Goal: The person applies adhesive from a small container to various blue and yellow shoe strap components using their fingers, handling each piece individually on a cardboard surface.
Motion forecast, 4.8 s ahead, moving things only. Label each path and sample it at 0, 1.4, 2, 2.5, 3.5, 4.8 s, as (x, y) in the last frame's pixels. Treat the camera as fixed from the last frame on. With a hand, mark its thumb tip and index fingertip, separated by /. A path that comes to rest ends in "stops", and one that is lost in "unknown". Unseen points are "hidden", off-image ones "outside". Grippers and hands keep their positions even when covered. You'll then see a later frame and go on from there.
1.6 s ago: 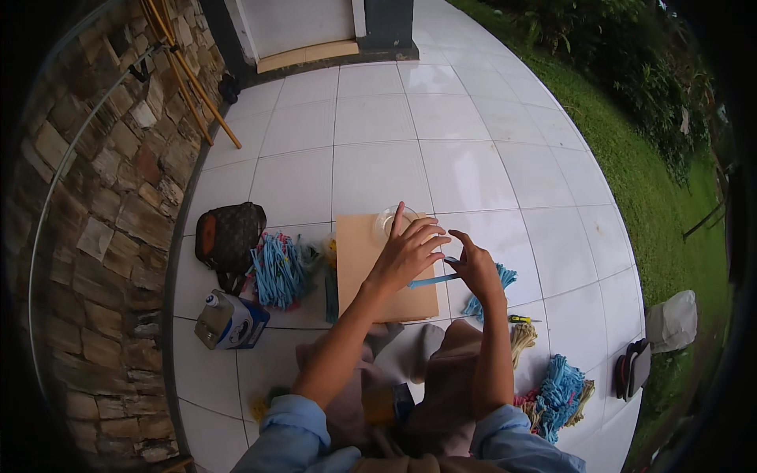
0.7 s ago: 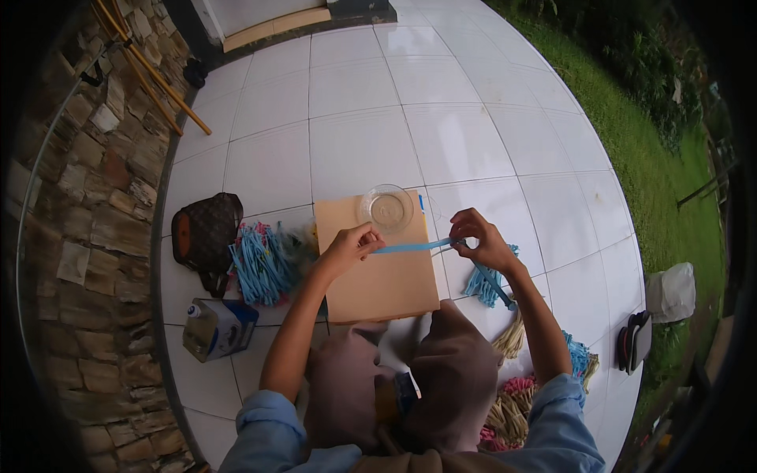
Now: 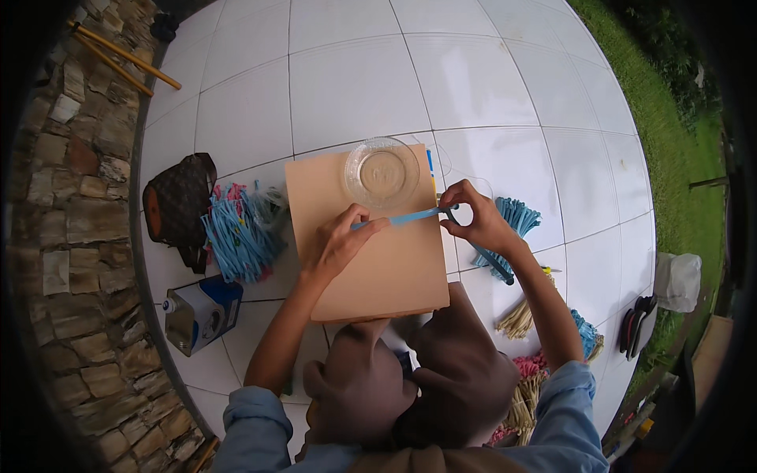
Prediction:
light blue sandal straps: (431, 213) (428, 214) (422, 214) (416, 215) (422, 215) (584, 305)
left hand: (370, 235)/(386, 222) (373, 239)/(396, 217) (368, 233)/(397, 215) (366, 233)/(395, 217) (372, 234)/(397, 216) (247, 229)/(231, 189)
right hand: (445, 223)/(449, 199) (437, 246)/(446, 218) (440, 237)/(418, 214) (442, 223)/(406, 179) (443, 233)/(423, 218) (601, 290)/(655, 230)

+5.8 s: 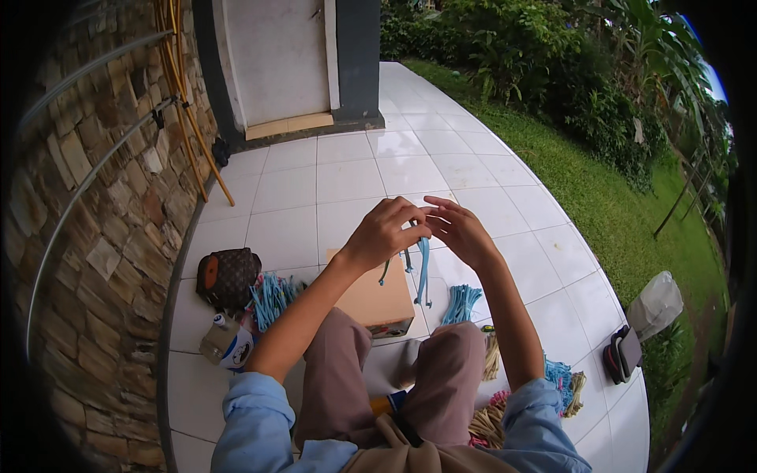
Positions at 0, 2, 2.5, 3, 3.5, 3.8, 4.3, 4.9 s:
light blue sandal straps: (420, 246) (430, 225) (432, 240) (409, 283) (398, 285) stops
left hand: (417, 234)/(427, 234) (423, 244)/(423, 256) (401, 222)/(399, 223) (378, 286)/(374, 283) (372, 291)/(377, 287) (371, 293)/(381, 287) stops
right hand: (438, 215)/(429, 200) (443, 216)/(483, 180) (457, 222)/(460, 206) (414, 278)/(418, 255) (404, 282)/(412, 255) (404, 282)/(412, 256) (407, 282)/(412, 257) (409, 283)/(402, 269)

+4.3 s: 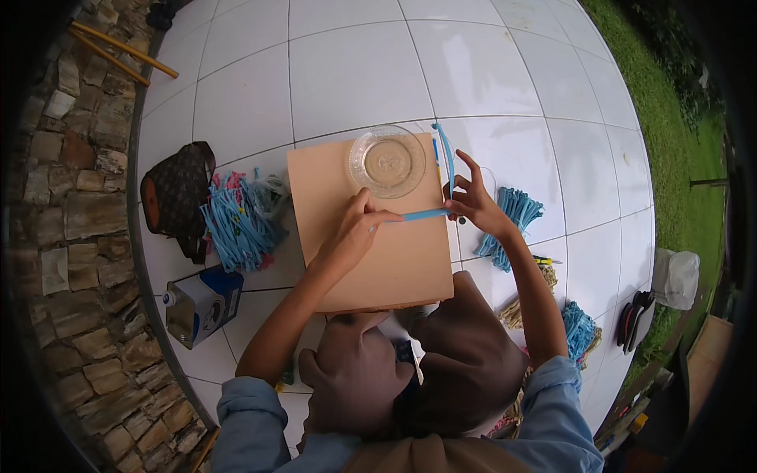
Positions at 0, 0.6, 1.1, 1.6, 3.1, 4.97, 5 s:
light blue sandal straps: (433, 213) (429, 213) (416, 216) (428, 213) (455, 212) (214, 311) (222, 295)
left hand: (378, 226)/(401, 218) (377, 226)/(403, 220) (378, 225)/(402, 219) (378, 227)/(404, 220) (400, 234)/(414, 223) (228, 350)/(209, 262) (231, 333)/(224, 260)
right hand: (444, 205)/(457, 153) (448, 205)/(438, 185) (450, 210)/(429, 209) (437, 182)/(396, 164) (484, 222)/(501, 197) (124, 259)/(123, 229) (148, 238)/(148, 207)

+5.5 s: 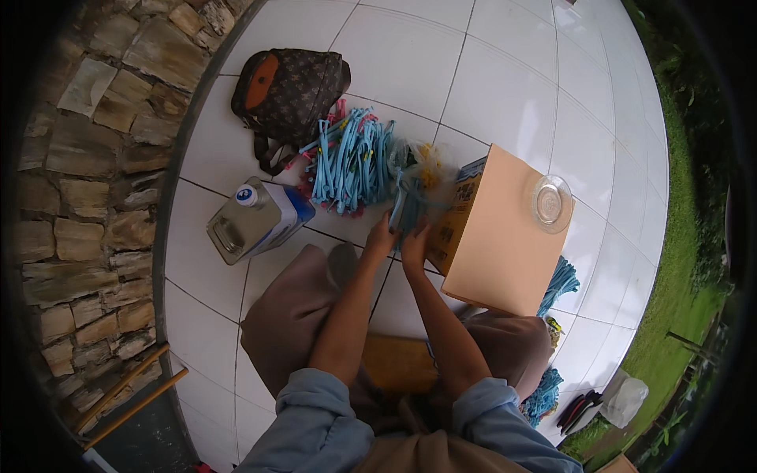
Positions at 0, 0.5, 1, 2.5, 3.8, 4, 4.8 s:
light blue sandal straps: (405, 210) (398, 192) hidden hidden hidden hidden hidden
left hand: (403, 230)/(395, 206) (396, 189)/(375, 172) (514, 285)/(520, 276) (562, 278)/(553, 286) (617, 268)/(602, 229) (597, 328)/(632, 280) (604, 337)/(624, 320)
right hand: (414, 225)/(424, 215) (402, 233)/(407, 220) (574, 288)/(578, 279) (570, 288)/(581, 285) (634, 376)/(637, 361) (637, 364)/(641, 346) (635, 334)/(635, 318)

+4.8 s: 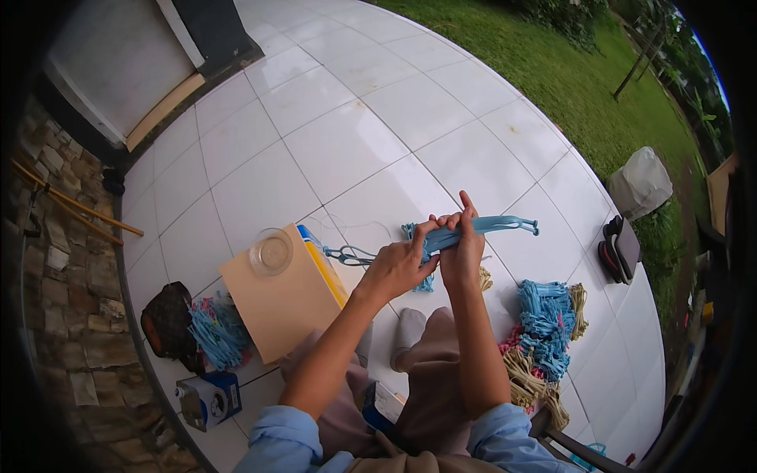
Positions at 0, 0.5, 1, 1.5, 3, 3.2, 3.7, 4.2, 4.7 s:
light blue sandal straps: (442, 238) (490, 213) (423, 218) (397, 205) (416, 207) (420, 204) (421, 196) (440, 225) (405, 196)
left hand: (433, 258)/(427, 224) (412, 245)/(401, 219) (407, 228)/(395, 201) (401, 219)/(396, 200) (406, 233)/(409, 220) (409, 230)/(412, 217) (396, 212)/(405, 202) (412, 225)/(421, 215) (398, 211)/(399, 187)
right hand: (467, 207)/(459, 194) (473, 212)/(462, 208) (425, 233)/(436, 209) (400, 236)/(433, 200) (403, 230)/(424, 206) (418, 223)/(443, 200) (416, 228)/(423, 210) (417, 227)/(436, 208) (415, 226)/(454, 199)

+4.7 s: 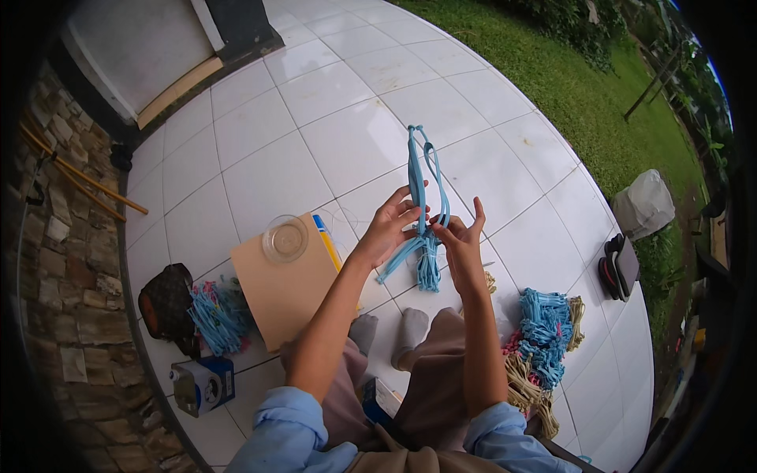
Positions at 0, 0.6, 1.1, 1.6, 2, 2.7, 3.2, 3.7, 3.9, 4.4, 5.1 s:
light blue sandal straps: (428, 195) (425, 204) (439, 213) (419, 195) (430, 193) (469, 267) (394, 266) (282, 237) (277, 234) (318, 232) (313, 241)
left hand: (422, 208)/(423, 186) (410, 196)/(416, 198) (423, 205)/(430, 215) (390, 196)/(403, 203) (389, 232)/(391, 239) (456, 278)/(447, 257) (360, 293)/(380, 287) (275, 245)/(286, 235) (249, 241)/(281, 231) (231, 226)/(248, 225) (229, 286)/(209, 264)
right hand: (436, 224)/(472, 202) (445, 217)/(465, 199) (457, 214)/(460, 201) (444, 220)/(466, 206) (467, 236)/(490, 200) (479, 287)/(498, 203) (455, 313)/(511, 152) (319, 210)/(364, 108) (265, 235)/(300, 165) (327, 189)/(338, 159) (318, 235)/(311, 184)

